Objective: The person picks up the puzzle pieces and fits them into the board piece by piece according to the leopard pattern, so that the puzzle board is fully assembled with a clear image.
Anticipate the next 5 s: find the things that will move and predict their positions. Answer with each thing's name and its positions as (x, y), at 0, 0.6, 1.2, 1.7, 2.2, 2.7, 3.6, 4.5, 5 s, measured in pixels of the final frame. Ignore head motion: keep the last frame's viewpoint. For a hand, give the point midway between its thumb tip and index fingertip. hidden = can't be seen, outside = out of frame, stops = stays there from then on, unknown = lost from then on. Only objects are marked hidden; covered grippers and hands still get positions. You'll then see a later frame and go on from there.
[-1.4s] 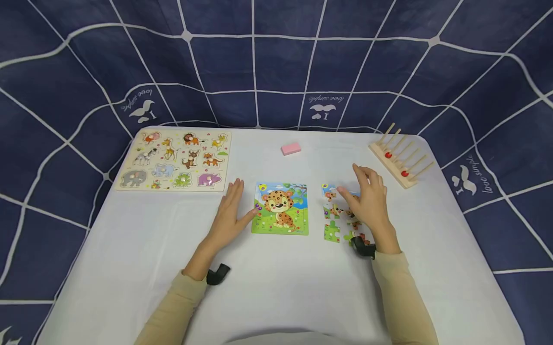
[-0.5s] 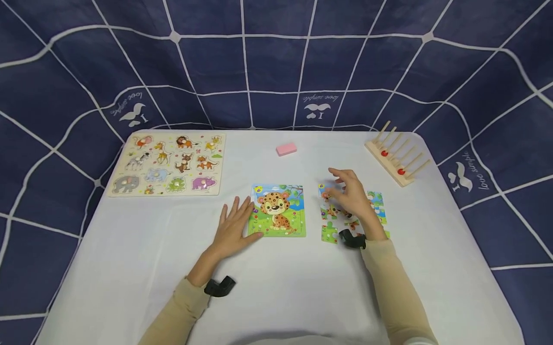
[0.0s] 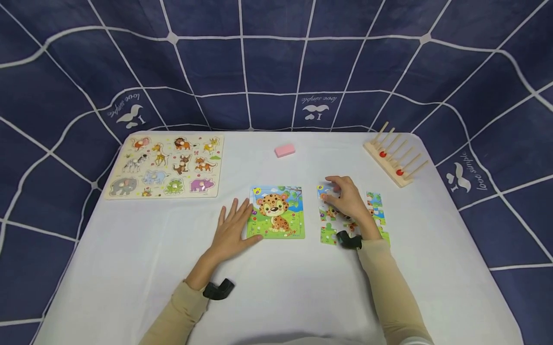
blue corner puzzle piece with yellow spot: (326, 192) (325, 192) (325, 191) (324, 192) (316, 186) (286, 188) (258, 194) stops
right hand: (323, 187) (324, 192) (325, 193) (326, 191) (319, 184) (287, 185) (257, 196) stops

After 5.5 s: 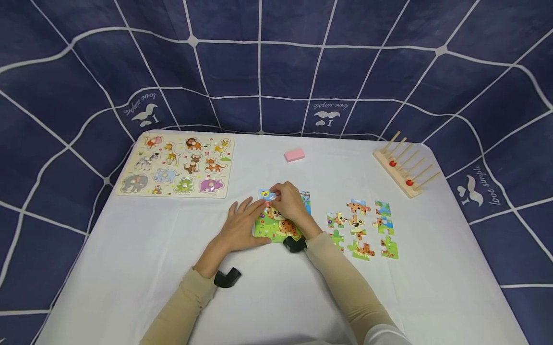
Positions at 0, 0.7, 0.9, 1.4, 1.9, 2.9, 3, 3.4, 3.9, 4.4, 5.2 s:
puzzle piece with leopard forehead and sky: (359, 206) (359, 206) (359, 206) (359, 206) (359, 206) (359, 206) (358, 206) (359, 206) (357, 199) (324, 193) (281, 198)
right hand: (267, 198) (322, 195) (352, 191) (369, 192) (366, 198) (362, 207) (362, 208) (363, 208) (363, 198) (327, 190) (283, 195)

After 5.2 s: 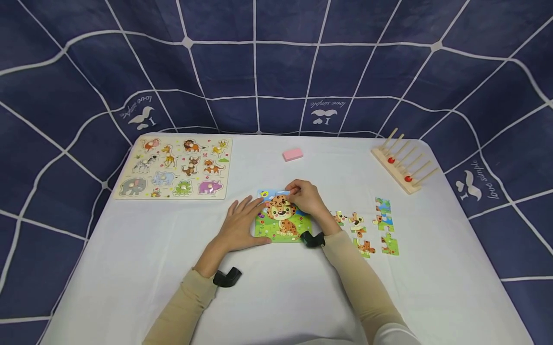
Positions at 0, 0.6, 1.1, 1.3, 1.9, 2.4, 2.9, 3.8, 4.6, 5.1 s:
right hand: (283, 195) (282, 196) (282, 196) (283, 197) (282, 197) (295, 195) (349, 191) (393, 197) (388, 202) (387, 204)

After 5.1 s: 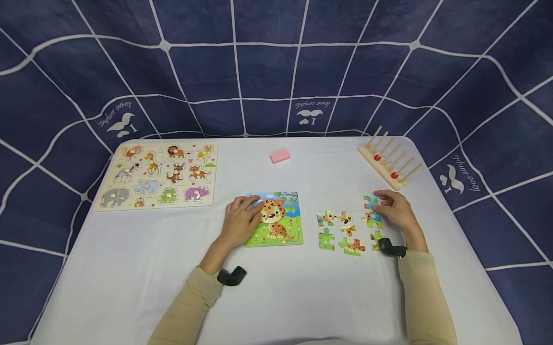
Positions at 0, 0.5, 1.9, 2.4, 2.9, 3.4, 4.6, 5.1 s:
blue corner puzzle piece with green foliage: (371, 202) (371, 202) (371, 201) (360, 193) (320, 190) (291, 194) (287, 199) (287, 199)
right hand: (375, 202) (375, 204) (376, 202) (364, 191) (322, 187) (292, 191) (287, 200) (286, 200)

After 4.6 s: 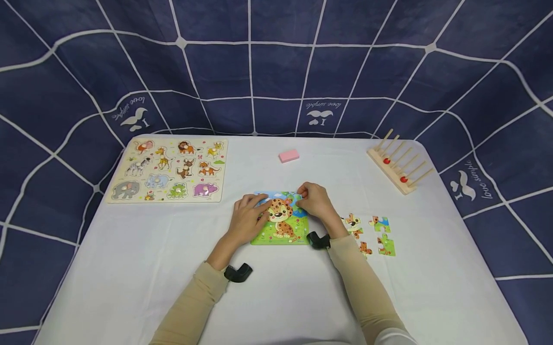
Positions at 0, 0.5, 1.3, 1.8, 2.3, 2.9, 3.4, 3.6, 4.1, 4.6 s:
left hand: (267, 207) (267, 208) (262, 208) (257, 219) stops
right hand: (295, 200) (294, 200) (292, 201) (292, 201) (294, 198) (336, 190) (355, 199) (350, 204) (340, 211) (335, 217)

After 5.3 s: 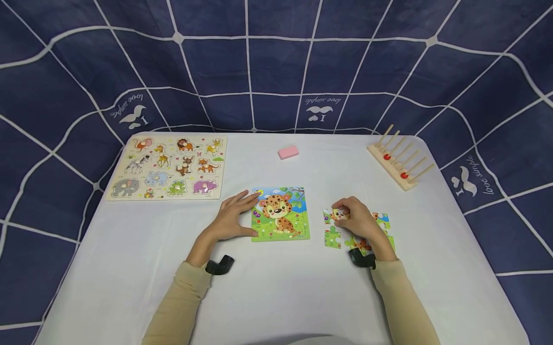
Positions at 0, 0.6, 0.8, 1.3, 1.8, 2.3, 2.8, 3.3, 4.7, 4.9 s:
green edge puzzle piece with leopard cheek: (333, 215) (333, 214) (332, 213) (325, 201) (280, 203) (265, 206) stops
right hand: (333, 217) (333, 217) (333, 216) (327, 199) (284, 200) (264, 206) (262, 209) stops

